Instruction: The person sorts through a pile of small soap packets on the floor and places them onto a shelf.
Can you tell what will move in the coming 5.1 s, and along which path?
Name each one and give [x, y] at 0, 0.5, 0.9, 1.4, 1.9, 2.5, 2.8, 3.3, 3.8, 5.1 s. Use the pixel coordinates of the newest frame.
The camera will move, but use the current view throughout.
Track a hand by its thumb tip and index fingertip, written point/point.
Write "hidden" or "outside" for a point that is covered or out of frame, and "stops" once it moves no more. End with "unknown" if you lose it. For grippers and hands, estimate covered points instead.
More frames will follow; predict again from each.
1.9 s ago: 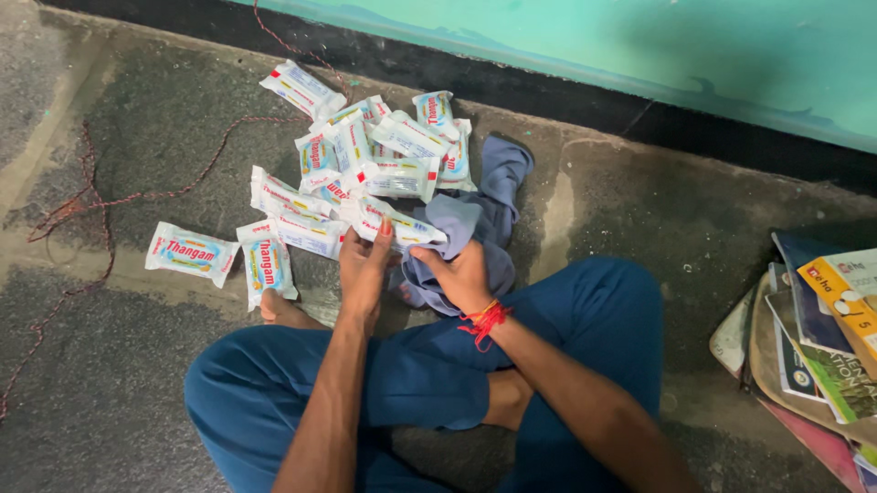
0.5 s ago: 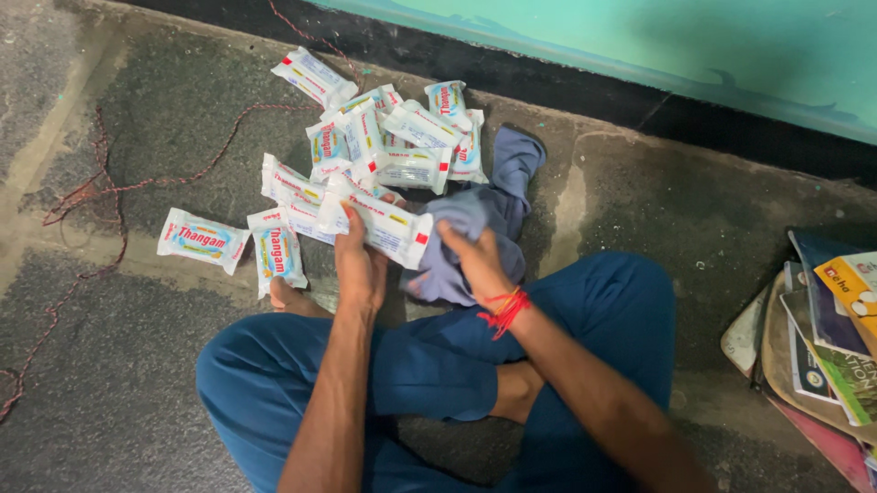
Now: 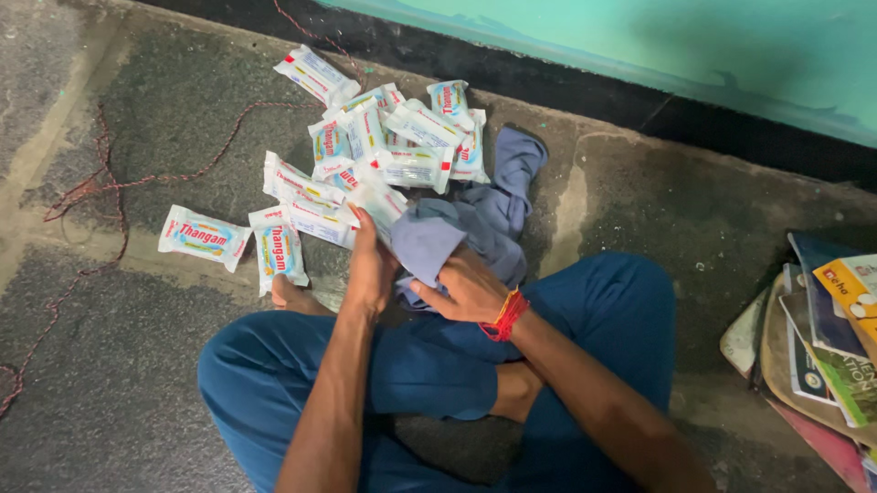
white Thangam soap packet: [381, 208] [377, 209] [375, 209] [350, 218] [385, 226] [410, 228] [419, 229] [383, 227] [378, 234] [401, 237]
left hand: [357, 210]/[394, 195] [407, 228]/[429, 238] [345, 216]/[381, 200] [313, 220]/[352, 196] [359, 215]/[383, 199] [399, 221]/[406, 207] [409, 220]/[420, 213] [358, 209]/[393, 210] [341, 211]/[380, 202] [377, 212]/[400, 215]
right hand: [415, 289]/[411, 264] [423, 284]/[423, 252] [407, 288]/[402, 264] [399, 294]/[400, 275] [418, 264]/[422, 240] [430, 254]/[428, 243] [449, 235]/[437, 226] [412, 275]/[415, 267] [403, 273]/[408, 242] [415, 270]/[411, 259]

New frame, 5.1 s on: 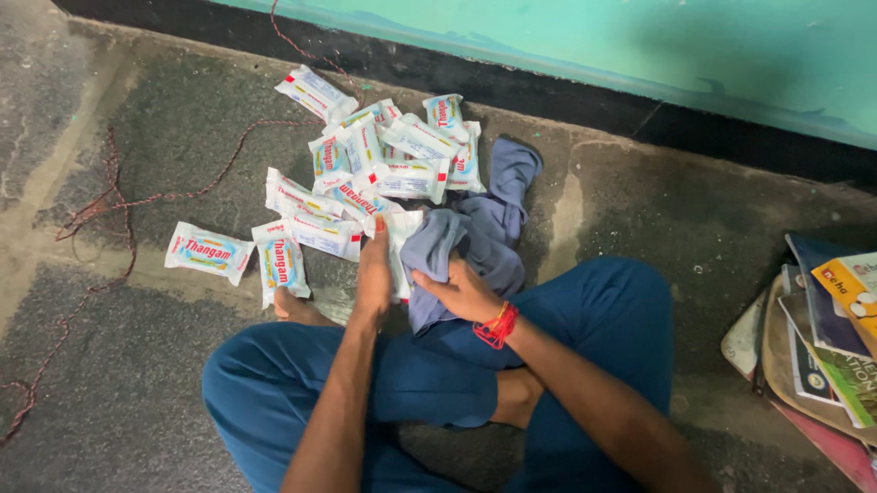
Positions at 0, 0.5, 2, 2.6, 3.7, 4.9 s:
white Thangam soap packet: [401, 246] [404, 238] [412, 238] [409, 244] [416, 260] [393, 231]
left hand: [377, 223]/[401, 226] [389, 224]/[408, 238] [402, 226]/[410, 223] [408, 234]/[415, 237] [394, 222]/[429, 243] [397, 225]/[407, 220]
right hand: [415, 278]/[412, 268] [411, 286]/[420, 242] [422, 270]/[424, 252] [424, 262]/[423, 245] [471, 224]/[453, 223] [434, 248]/[438, 242]

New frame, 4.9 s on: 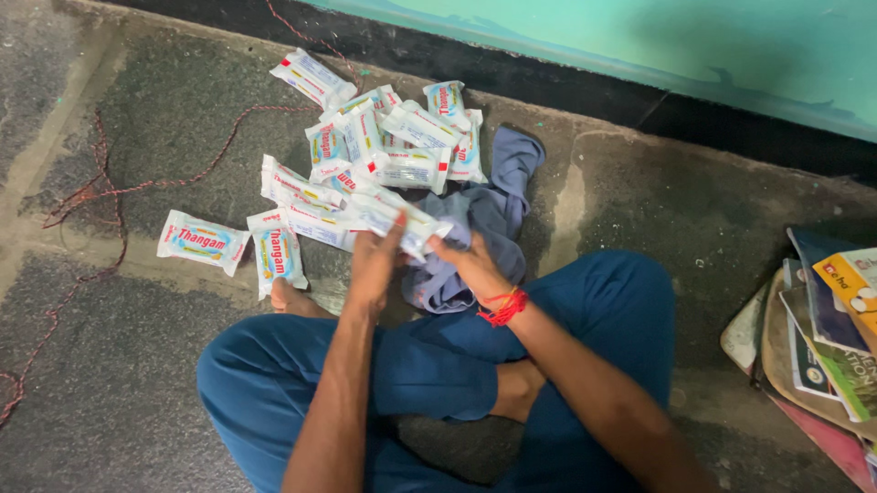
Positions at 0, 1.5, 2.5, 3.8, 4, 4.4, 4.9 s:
white Thangam soap packet: [395, 222] [396, 223] [371, 212] [351, 251] [346, 258] [388, 251] [375, 237]
left hand: [399, 216]/[409, 211] [402, 234]/[401, 219] [361, 217]/[386, 210] [327, 221]/[351, 225] [321, 220]/[347, 236] [383, 225]/[425, 229] [419, 228]/[409, 222]
right hand: [436, 239]/[440, 232] [419, 274]/[414, 236] [421, 277]/[410, 259] [395, 322]/[387, 276] [393, 330]/[381, 293] [404, 318]/[401, 283] [419, 283]/[422, 268]

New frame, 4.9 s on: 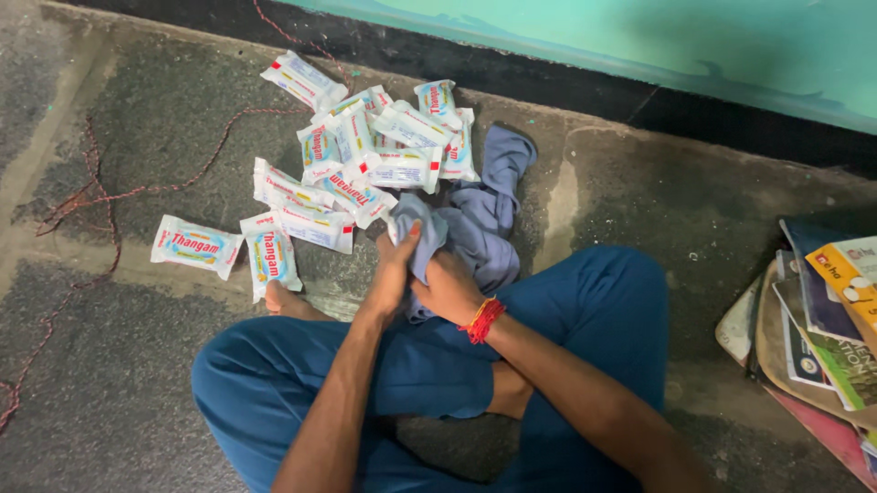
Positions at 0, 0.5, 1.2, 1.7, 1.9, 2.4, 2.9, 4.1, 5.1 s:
white Thangam soap packet: [368, 235] [354, 221] [399, 244] [549, 146] outside outside outside hidden hidden
blue-grey cloth: [470, 230] [464, 234] [639, 369] [639, 369] [639, 369] [639, 369] [639, 369] [438, 246] [439, 223]
white Thangam soap packet: [317, 227] [317, 227] [317, 227] [317, 227] [317, 227] hidden hidden [307, 239] [336, 237]
left hand: [412, 226]/[403, 220] [361, 218]/[357, 208] [359, 217]/[384, 199] [552, 167]/[529, 118] [774, 115]/outside outside outside [321, 218]/[278, 218] [348, 220]/[307, 203]
right hand: [413, 281]/[416, 266] [406, 296]/[395, 271] [416, 304]/[426, 199] [541, 253]/[586, 156] [716, 64]/outside outside outside [418, 291]/[407, 275] [427, 231]/[437, 221]

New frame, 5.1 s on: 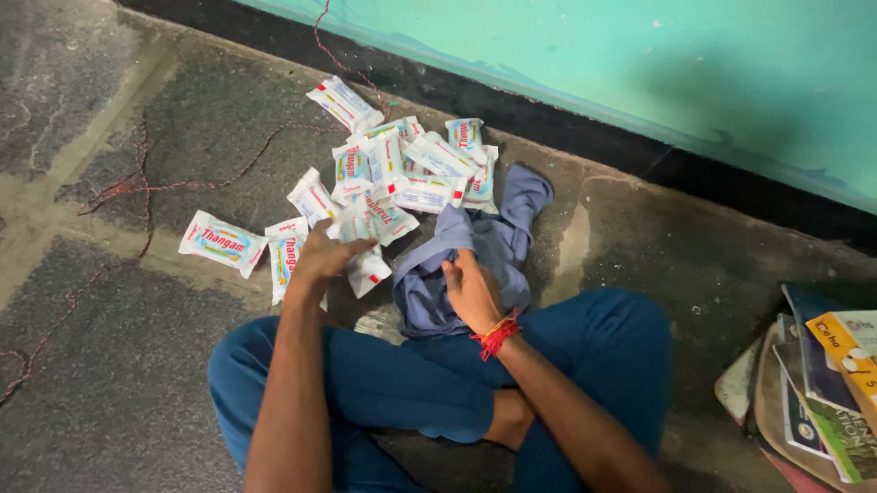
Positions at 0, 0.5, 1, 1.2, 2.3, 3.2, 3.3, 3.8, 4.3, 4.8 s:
blue-grey cloth: [466, 260] [483, 254] [632, 244] [715, 229] [560, 251] [555, 255] [556, 254] stops
white Thangam soap packet: [359, 260] [390, 255] [390, 256] [392, 259] [430, 285] [418, 254] [421, 257] [421, 255] [405, 247] [432, 272]
left hand: [371, 245]/[331, 224] [390, 228]/[410, 237] [383, 231]/[401, 224] [382, 231]/[404, 224] [414, 243]/[447, 244] [386, 223]/[440, 222] [394, 225]/[452, 234] [402, 232]/[436, 228] [379, 228]/[411, 219] [415, 238]/[441, 235]
right hand: [445, 264]/[455, 256] [509, 237]/[510, 220] [717, 208]/[722, 184] [796, 238]/[820, 202] [422, 306]/[432, 254] [421, 316]/[432, 293] [423, 312]/[432, 284] [422, 308]/[432, 282] [421, 313]/[440, 298] [430, 302]/[445, 280]

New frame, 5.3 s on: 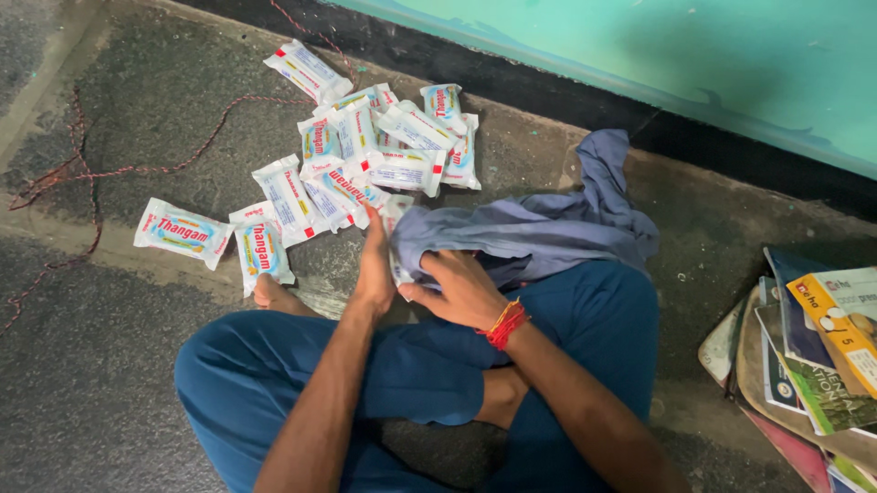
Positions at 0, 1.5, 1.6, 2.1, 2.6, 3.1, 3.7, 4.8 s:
white Thangam soap packet: [396, 236] [382, 232] [382, 232] [389, 243] [393, 232] [392, 227] [421, 262] [414, 248]
left hand: [368, 212]/[411, 205] [349, 202]/[391, 198] [334, 207]/[387, 197] [346, 204]/[392, 204] [385, 215]/[411, 206] [365, 210]/[402, 200] [418, 228]/[425, 214] [399, 219]/[420, 214]
right hand: [403, 294]/[419, 268] [402, 310]/[419, 294] [402, 311]/[420, 293] [405, 289]/[417, 282] [409, 281]/[420, 273] [403, 292]/[410, 271] [425, 266]/[433, 233] [428, 262]/[430, 238]

